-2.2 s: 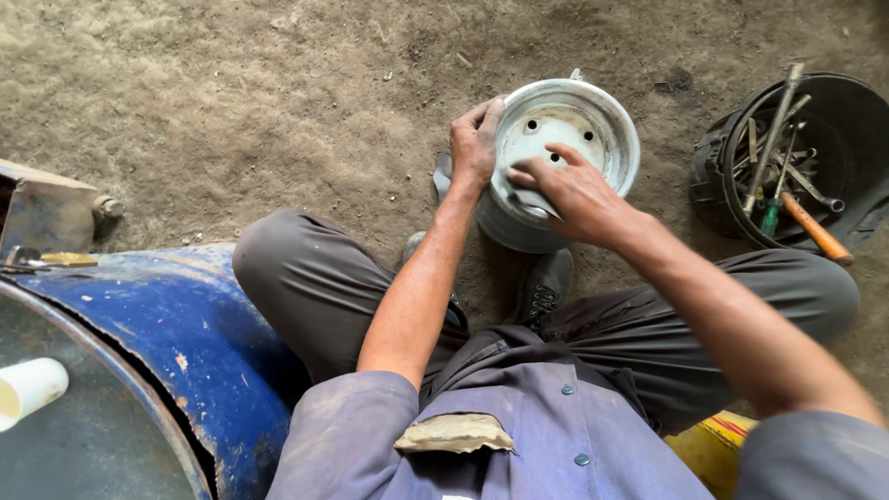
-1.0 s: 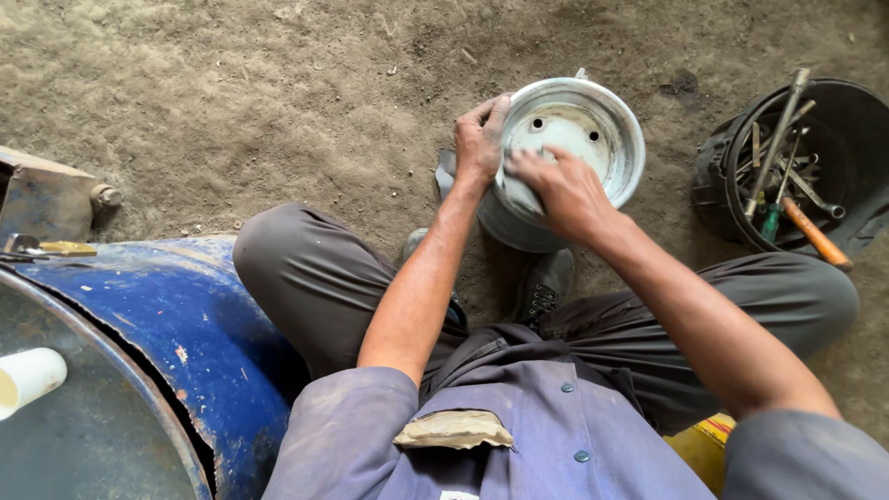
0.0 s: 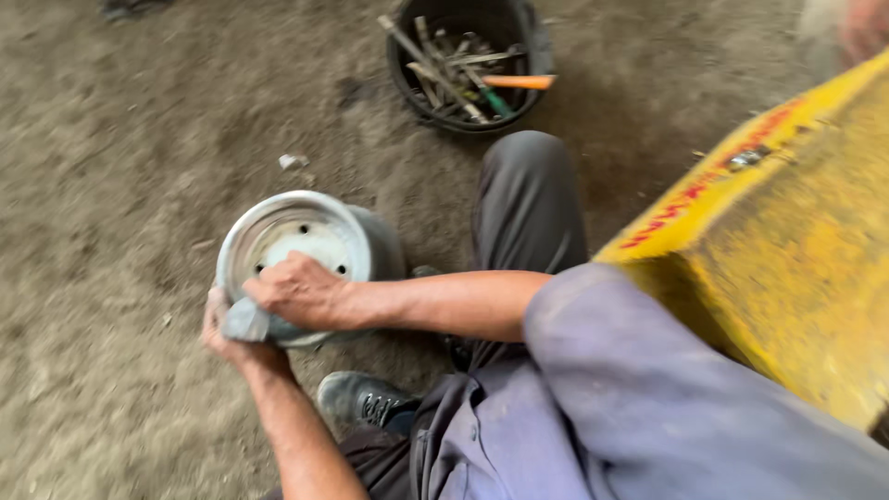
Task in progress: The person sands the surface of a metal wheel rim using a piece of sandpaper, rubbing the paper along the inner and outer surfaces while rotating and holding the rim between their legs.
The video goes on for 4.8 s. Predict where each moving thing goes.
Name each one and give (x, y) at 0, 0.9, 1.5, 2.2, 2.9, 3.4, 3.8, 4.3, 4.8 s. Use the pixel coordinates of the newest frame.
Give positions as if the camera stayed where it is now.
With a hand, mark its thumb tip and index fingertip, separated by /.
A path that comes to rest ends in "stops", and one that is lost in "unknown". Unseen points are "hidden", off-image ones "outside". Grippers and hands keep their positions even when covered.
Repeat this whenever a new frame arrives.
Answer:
silver metal wheel rim: (301, 268) (439, 187) (430, 178) (430, 183) (432, 184) (424, 180) (423, 179) (417, 183) (421, 187)
gray sandpaper sheet: (250, 321) (478, 149) (368, 157) (369, 171) (387, 242) (378, 225) (349, 168) (366, 220) (422, 245)
left hand: (211, 294)/(231, 280) (436, 152)/(421, 125) (351, 160)/(360, 151) (358, 175)/(358, 180) (396, 240)/(397, 247) (393, 239)/(406, 240) (359, 174)/(361, 176) (369, 224)/(376, 233) (415, 252)/(430, 245)
right hand: (267, 297)/(270, 293) (473, 163)/(464, 144) (455, 148)/(455, 101) (463, 153)/(465, 106) (471, 152)/(465, 109) (463, 146)/(457, 105) (466, 142)/(460, 105) (467, 140)/(450, 110) (473, 142)/(454, 112)

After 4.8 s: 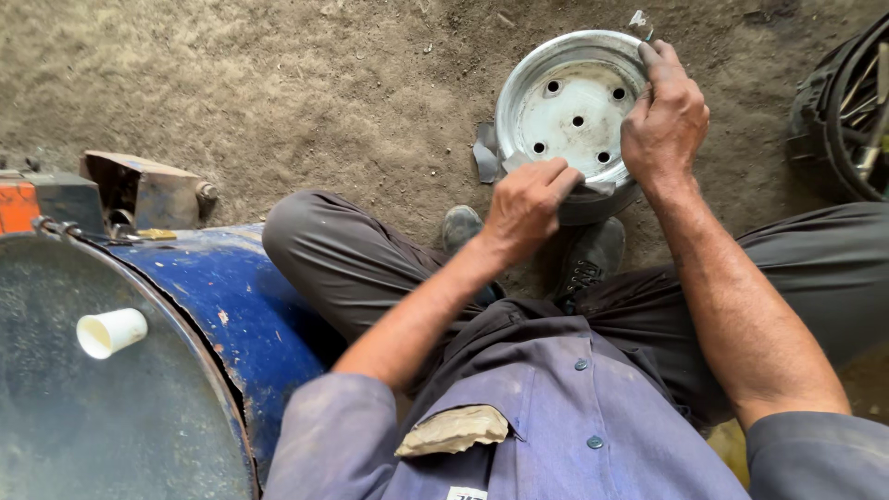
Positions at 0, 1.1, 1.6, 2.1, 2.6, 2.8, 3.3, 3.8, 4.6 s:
silver metal wheel rim: (575, 122) (575, 114) (575, 114) (579, 117) (578, 119) (576, 124) (571, 126) (589, 122) (594, 124)
gray sandpaper sheet: (556, 181) (508, 164) (580, 124) (614, 170) (604, 173) (594, 181) (645, 88) (498, 78) (474, 117)
left hand: (545, 186)/(564, 183) (570, 171)/(576, 174) (654, 79)/(649, 83) (597, 161)/(595, 164) (597, 167)/(592, 171) (584, 175)/(587, 180) (623, 103)/(625, 94) (527, 108)/(524, 108) (531, 114)/(516, 115)
right hand: (655, 88)/(648, 47) (697, 51)/(654, 47) (749, 60)/(662, 51) (732, 55)/(649, 48) (719, 54)/(648, 51) (700, 44)/(643, 53) (718, 50)/(654, 72) (663, 63)/(670, 55) (662, 69)/(673, 51)

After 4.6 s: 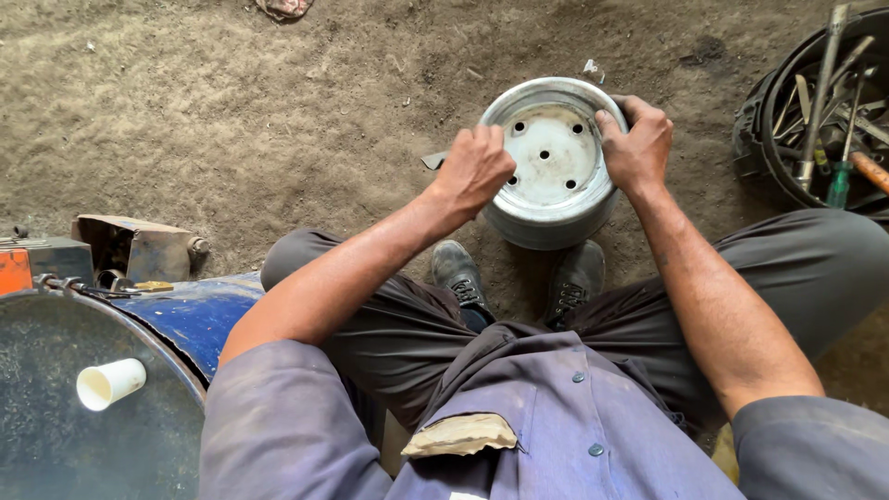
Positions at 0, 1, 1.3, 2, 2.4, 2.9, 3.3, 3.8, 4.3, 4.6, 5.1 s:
silver metal wheel rim: (549, 158) (559, 156) (552, 155) (547, 153) (543, 154) (541, 153) (541, 167) (541, 159) (524, 164) (527, 164) (540, 148)
gray sandpaper sheet: (442, 160) (507, 179) (515, 84) (596, 185) (586, 92) (617, 195) (570, 188) (497, 217) (506, 163) (599, 115) (623, 110)
left hand: (493, 154)/(480, 155) (496, 170)/(490, 176) (516, 86)/(506, 99) (580, 193)/(594, 188) (599, 104)/(605, 99) (601, 202)/(613, 187) (607, 222)/(610, 204) (509, 251)/(521, 241) (492, 152)/(495, 140) (481, 135)/(472, 127) (468, 120)/(492, 114)
right hand: (600, 109)/(607, 94) (618, 99)/(619, 96) (636, 83)/(613, 113) (691, 82)/(602, 86) (698, 86)/(612, 87) (701, 67)/(622, 78) (611, 94)/(588, 93) (587, 119)/(589, 89) (521, 157)/(516, 133) (605, 121)/(600, 126) (629, 105)/(619, 98)

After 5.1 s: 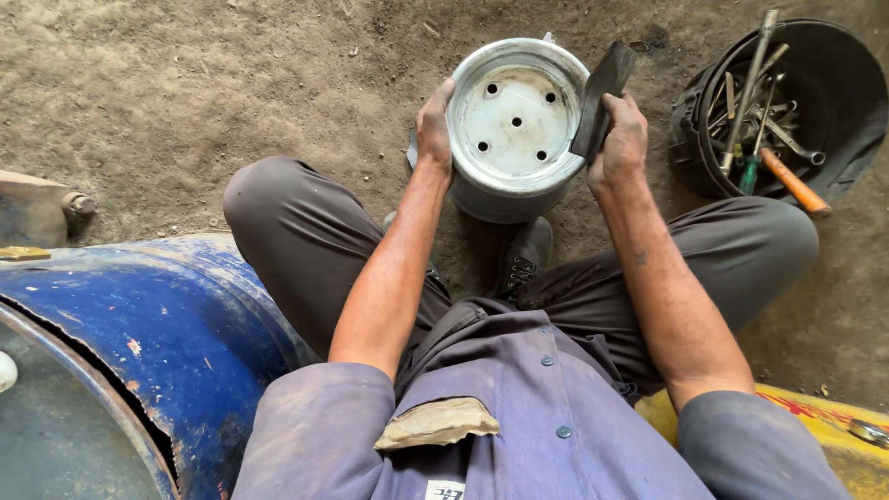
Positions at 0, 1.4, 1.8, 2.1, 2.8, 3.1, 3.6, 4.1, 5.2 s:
silver metal wheel rim: (517, 126) (527, 128) (529, 127) (531, 128) (530, 124) (528, 125) (535, 114) (535, 108) (536, 103)
gray sandpaper sheet: (603, 100) (621, 75) (555, 176) (595, 82) (573, 50) (586, 93) (437, 70) (442, 71) (512, 176)
left hand: (445, 84)/(468, 82) (467, 102)/(451, 75) (464, 94)/(454, 75) (469, 96)/(459, 76) (465, 97)/(455, 77) (474, 109)/(453, 77) (423, 88)/(423, 80) (392, 91)/(424, 73) (476, 82)/(471, 57)
right hand: (610, 95)/(600, 87) (639, 84)/(620, 73) (579, 183)/(572, 167) (605, 80)/(595, 69) (593, 62)/(585, 55) (596, 108)/(598, 88) (462, 75)/(448, 62) (470, 79)/(453, 64) (537, 175)/(511, 165)

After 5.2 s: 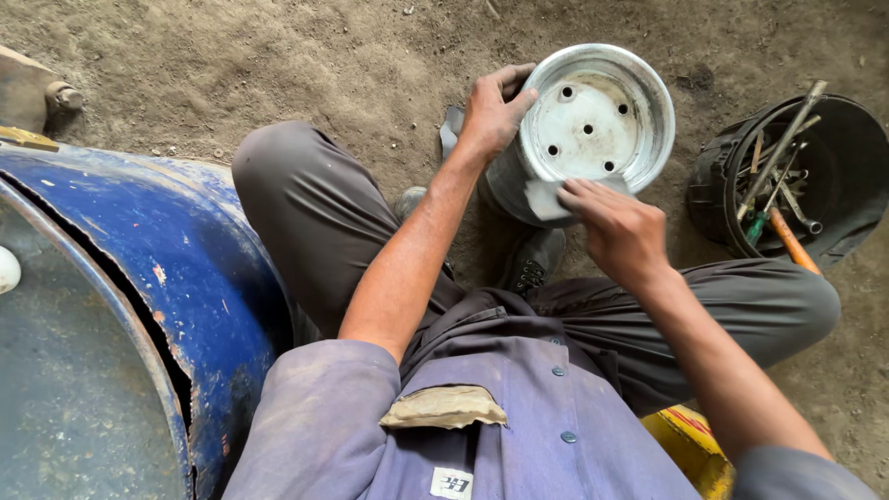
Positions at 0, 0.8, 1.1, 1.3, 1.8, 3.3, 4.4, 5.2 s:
silver metal wheel rim: (588, 129) (589, 133) (590, 137) (592, 142) (590, 141) (587, 147) stops
gray sandpaper sheet: (558, 199) (531, 160) (562, 182) (520, 139) (512, 150) (638, 81) (651, 178) (652, 181)
left hand: (534, 93)/(533, 67) (533, 98)/(532, 74) (531, 104)/(530, 80) (527, 94)/(533, 82) (485, 64)/(524, 88) (539, 105)/(525, 84) (547, 108)/(535, 80) (547, 106)/(536, 78)
right hand: (583, 203)/(560, 188) (552, 182)/(539, 162) (580, 199)/(566, 185) (539, 159)/(527, 143) (535, 164)/(520, 150) (652, 93)/(643, 70) (664, 187)/(655, 166) (659, 197)/(646, 173)

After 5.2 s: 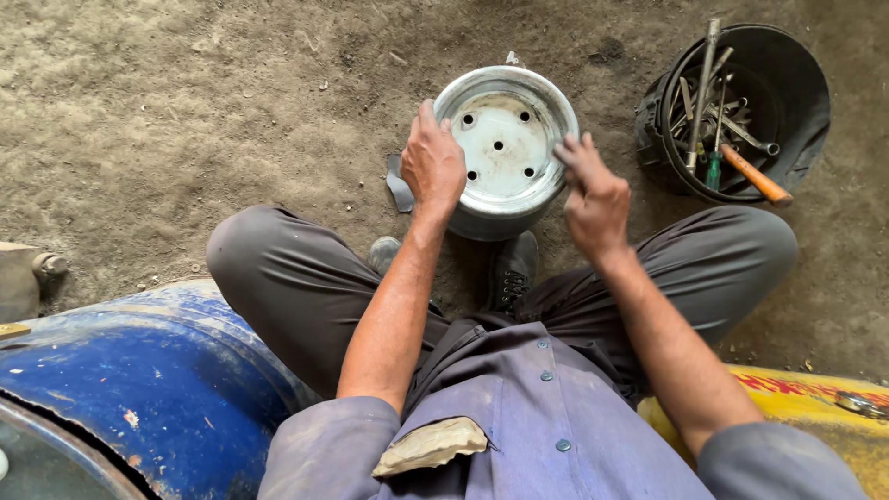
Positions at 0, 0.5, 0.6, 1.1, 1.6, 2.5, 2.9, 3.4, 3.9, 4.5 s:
gray sandpaper sheet: (567, 156) (588, 159) (595, 171) (596, 124) (597, 108) (579, 153) (589, 133) (589, 109) (592, 119) (589, 131)
right hand: (579, 168)/(558, 150) (571, 167)/(560, 160) (559, 173)/(546, 172) (558, 147)/(551, 156) (563, 128)/(555, 133) (545, 169)/(533, 181) (554, 146)/(556, 161) (568, 129)/(564, 142) (566, 133)/(558, 143) (562, 136)/(553, 143)

